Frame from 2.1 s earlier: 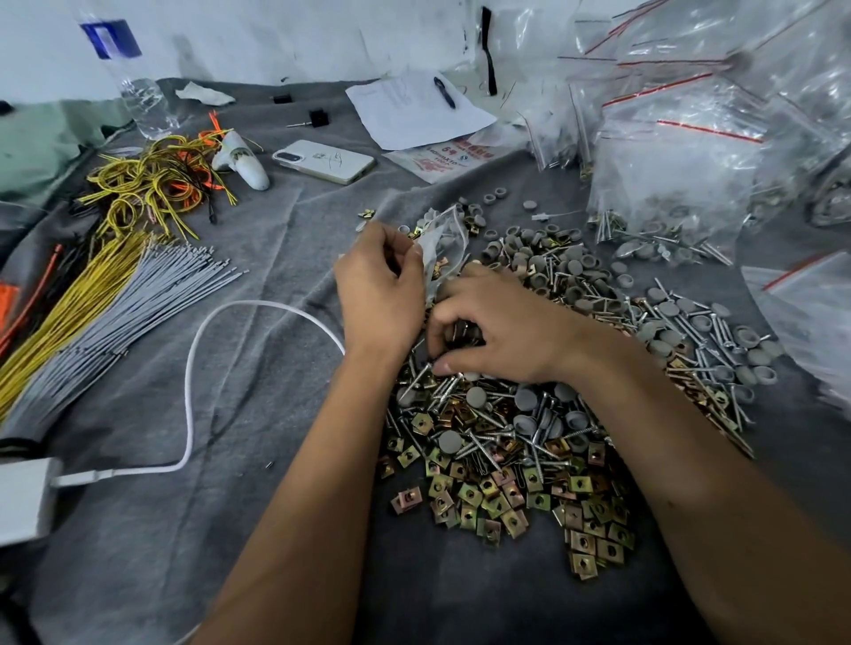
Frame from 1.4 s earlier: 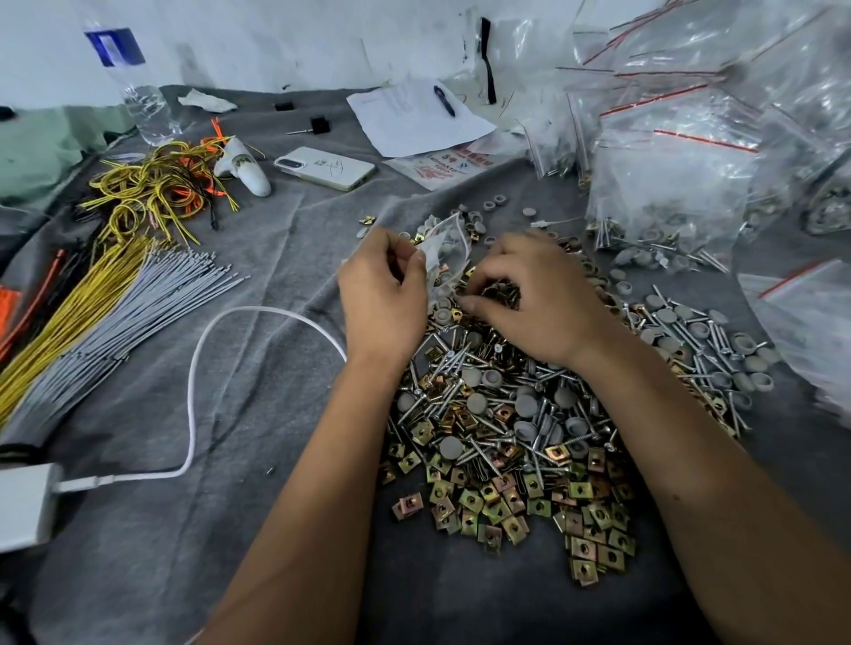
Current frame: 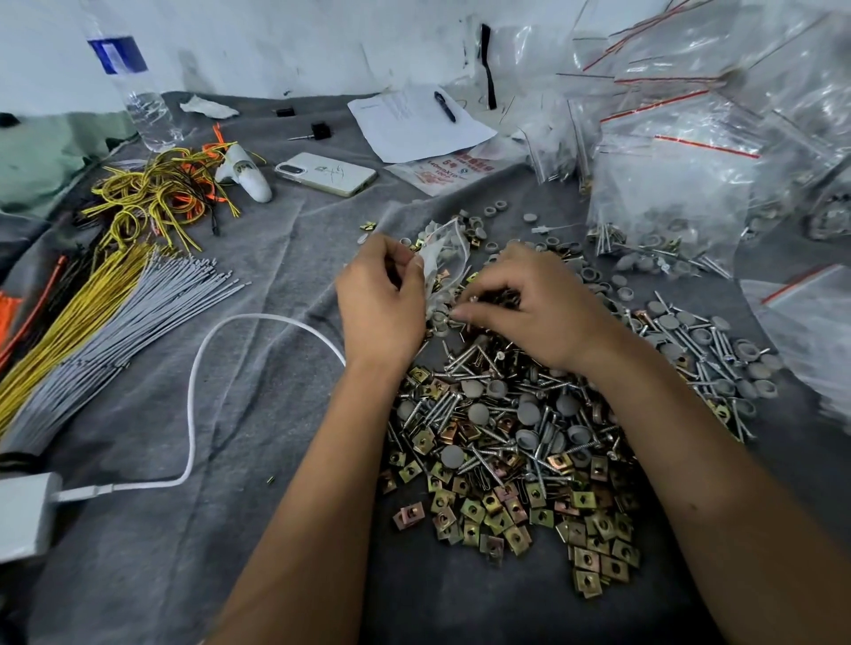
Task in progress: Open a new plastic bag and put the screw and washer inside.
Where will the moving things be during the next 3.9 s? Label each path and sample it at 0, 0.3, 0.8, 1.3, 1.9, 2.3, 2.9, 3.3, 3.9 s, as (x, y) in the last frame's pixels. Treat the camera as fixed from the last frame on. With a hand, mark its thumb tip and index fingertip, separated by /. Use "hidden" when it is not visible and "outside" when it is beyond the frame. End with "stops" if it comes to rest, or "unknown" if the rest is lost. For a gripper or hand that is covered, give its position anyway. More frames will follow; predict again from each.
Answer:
clear zip bag with red seal: (443, 261) (453, 262) (461, 264) (460, 265) (448, 258) (462, 264) (464, 263) (446, 273) (463, 282)
silver screw: hidden hidden hidden hidden (455, 358) (466, 279) (484, 249) hidden hidden
left hand: (409, 260)/(415, 263) (426, 259)/(428, 264) (436, 260)/(435, 267) (433, 259)/(434, 264) (415, 255)/(420, 259) (438, 263)/(437, 266) (433, 260)/(433, 264) (414, 258)/(415, 259) (437, 267)/(437, 271)
right hand: (449, 313)/(449, 302) (474, 266)/(474, 251) (484, 241)/(475, 240) (480, 253)/(499, 237) (449, 353)/(457, 344) (475, 275)/(474, 267) (500, 241)/(500, 230) (470, 277)/(461, 270) (476, 266)/(482, 257)

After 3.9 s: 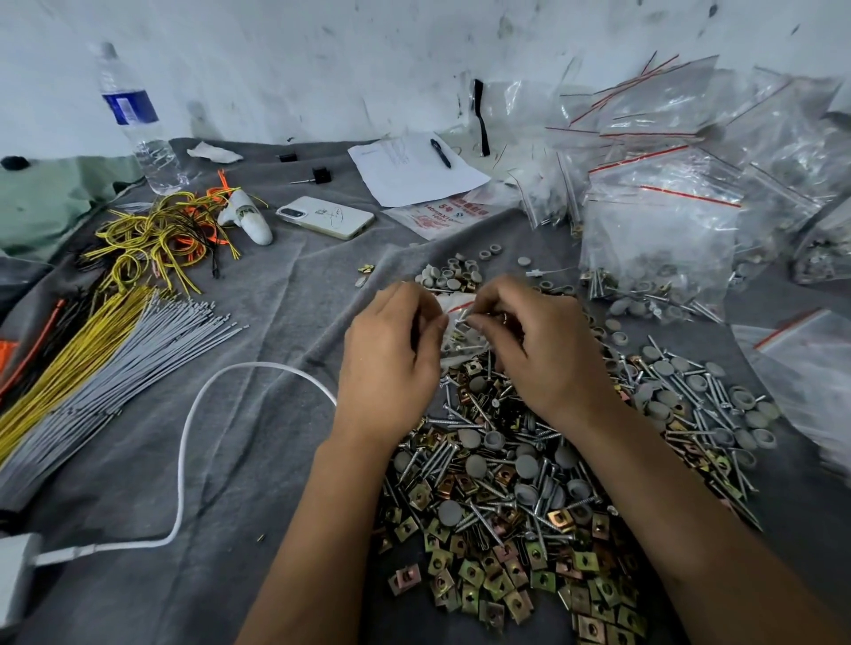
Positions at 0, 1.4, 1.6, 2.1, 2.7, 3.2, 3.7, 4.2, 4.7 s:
clear zip bag with red seal: (459, 330) (434, 309) (447, 316) (463, 320) (427, 275) (498, 281) (485, 332) (495, 328) (497, 365)
left hand: (433, 315)/(433, 319) (390, 309)/(395, 314) (411, 311)/(412, 316) (433, 303)/(434, 306) (348, 218)/(411, 242) (470, 329)/(476, 337) (423, 270)/(432, 295) (434, 261)/(434, 272) (499, 299)/(489, 291)
right hand: (472, 314)/(477, 306) (443, 380)/(450, 382) (468, 324)/(468, 325) (500, 322)/(467, 309) (459, 248)/(470, 237) (514, 158)/(509, 175) (500, 272)/(504, 313) (545, 233)/(530, 233) (508, 292)/(503, 284)

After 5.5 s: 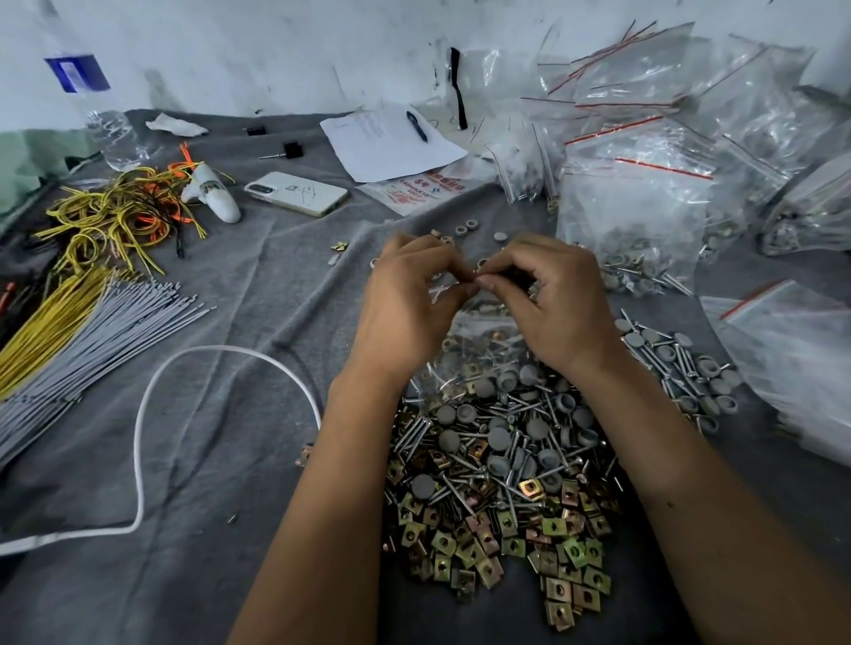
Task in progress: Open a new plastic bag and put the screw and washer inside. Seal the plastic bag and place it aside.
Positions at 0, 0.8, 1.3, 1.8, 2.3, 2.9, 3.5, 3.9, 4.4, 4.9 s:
clear zip bag with red seal: (475, 348) (476, 347) (476, 346) (476, 341) (478, 333) (483, 326) (641, 171) (652, 178) (622, 193) (622, 193)
clear zip bag with red seal: hidden hidden hidden hidden hidden hidden hidden hidden (808, 327) (562, 176)
left hand: (478, 287)/(467, 286) (468, 293)/(466, 289) (467, 291)/(461, 287) (452, 288)/(454, 283) (450, 279)/(447, 274) (437, 276)/(435, 272) (540, 97)/(533, 104) (696, 241)/(659, 197) (765, 203)/(706, 233) (510, 134)/(514, 143)
right hand: (480, 278)/(483, 272) (481, 286)/(482, 278) (489, 284)/(490, 276) (497, 277)/(496, 270) (507, 263)/(508, 259) (524, 250)/(526, 246) (681, 91)/(682, 108) (756, 233)/(776, 229) (794, 283)/(811, 285) (603, 81)/(573, 168)

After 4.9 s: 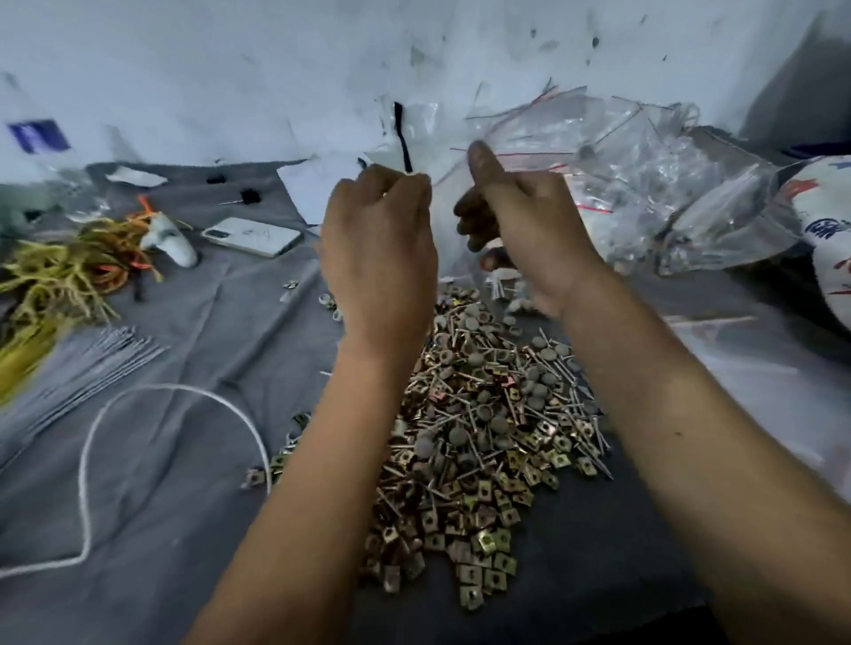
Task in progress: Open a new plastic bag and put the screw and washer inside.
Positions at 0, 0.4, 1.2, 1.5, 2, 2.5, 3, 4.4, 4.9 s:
clear zip bag with red seal: (452, 226) (387, 288) (405, 303) (406, 300) (401, 295) (393, 298) (395, 302) (391, 288) (399, 289)
left hand: (405, 196)/(413, 201) (356, 290)/(360, 281) (401, 314)/(413, 327) (400, 320)/(414, 318) (403, 319)/(411, 321) (402, 323)/(415, 327) (399, 319)/(410, 322) (397, 319)/(399, 329) (398, 321)/(395, 342)
right hand: (471, 155)/(461, 219) (396, 259)/(386, 275) (406, 291)/(413, 316) (408, 287)/(412, 310) (415, 303)/(407, 319) (410, 306)/(404, 322) (411, 305)/(405, 316) (390, 309)/(399, 327) (396, 303)/(403, 326)

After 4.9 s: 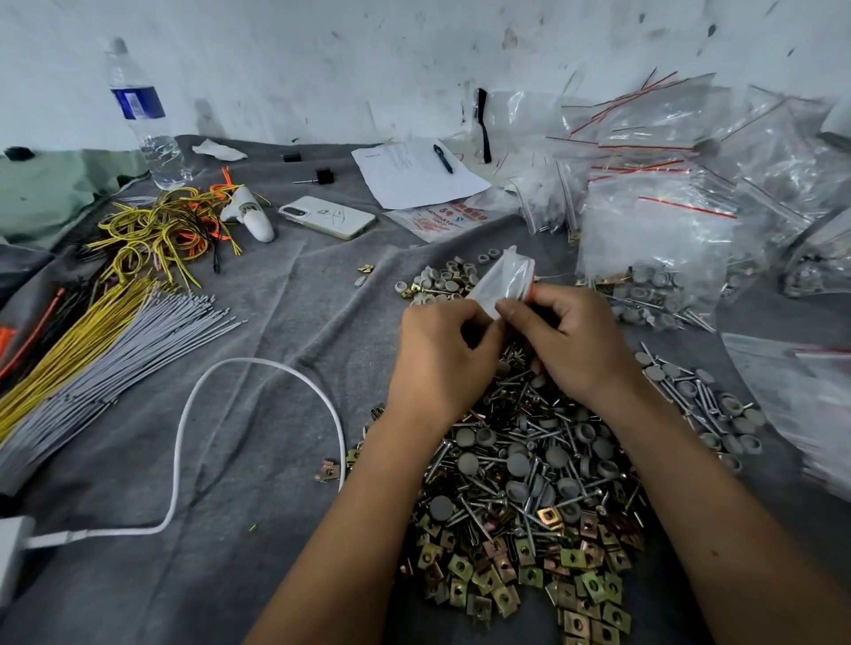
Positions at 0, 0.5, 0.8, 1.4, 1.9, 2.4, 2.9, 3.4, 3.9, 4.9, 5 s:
clear zip bag with red seal: (503, 282) (492, 278) (505, 281) (486, 276) (379, 255) (411, 295) (448, 303) (446, 300) (461, 303) (442, 298) (439, 297)
square brass clip nut: hidden hidden hidden hidden hidden (481, 308) (464, 318) hidden hidden hidden hidden
left hand: (496, 317)/(490, 341) (458, 301)/(454, 320) (489, 324)/(472, 328) (453, 303)/(446, 305) (395, 291)/(396, 288) (440, 313)/(438, 318) (428, 296)/(427, 300) (424, 302)/(425, 308) (449, 304)/(449, 311) (425, 294)/(427, 300) (421, 293)/(424, 298)
right hand: (499, 298)/(502, 324) (513, 300)/(534, 335) (502, 313)/(512, 333) (506, 297)/(516, 313) (488, 344)/(482, 322) (486, 315)/(484, 298) (469, 327)/(473, 311) (483, 375)/(495, 361) (476, 314)/(478, 291) (473, 367)/(478, 348) (474, 366)/(485, 348)

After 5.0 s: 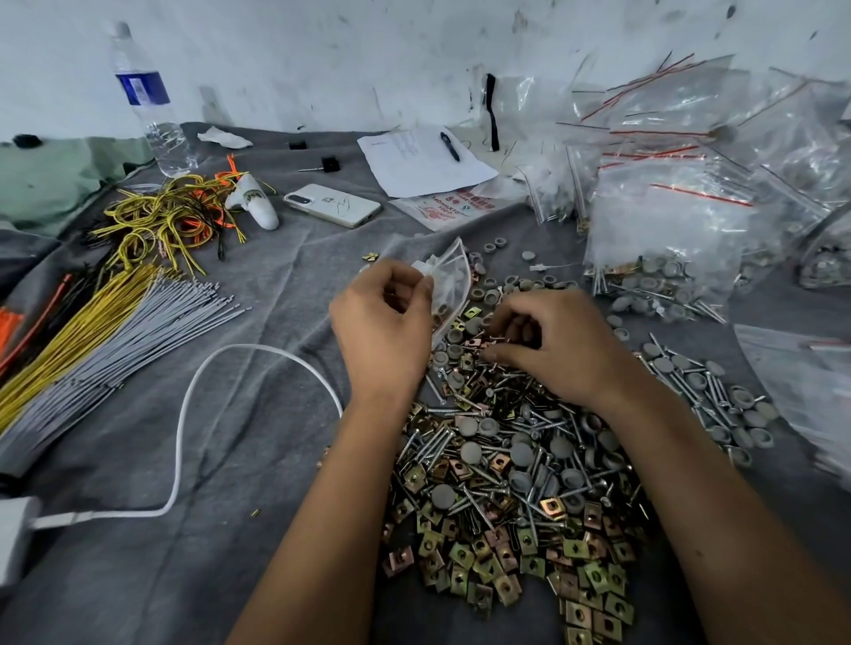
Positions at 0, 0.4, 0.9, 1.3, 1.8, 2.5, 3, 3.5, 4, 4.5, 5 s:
clear zip bag with red seal: (444, 285) (443, 285) (458, 299) (472, 301) (467, 301) (470, 301) (467, 301) (461, 296) (476, 302) (472, 300) (403, 269)
round grey cap washer: hidden hidden hidden hidden hidden hidden hidden hidden (504, 304) (485, 299) hidden
left hand: (425, 280)/(429, 285) (424, 281)/(425, 286) (440, 302)/(446, 300) (456, 306)/(462, 306) (448, 304)/(457, 302) (449, 306)/(457, 304) (444, 304)/(453, 302) (438, 302)/(448, 299) (456, 307)/(462, 308) (453, 305)/(463, 308) (381, 265)/(385, 266)
right hand: (479, 354)/(490, 337) (515, 338)/(512, 323) (532, 328)/(528, 306) (499, 313)/(510, 289) (500, 308)/(508, 299) (502, 309)/(503, 289) (502, 303)/(507, 286) (506, 332)/(513, 322) (499, 309)/(509, 298) (494, 311)/(494, 286) (492, 317)/(486, 299)

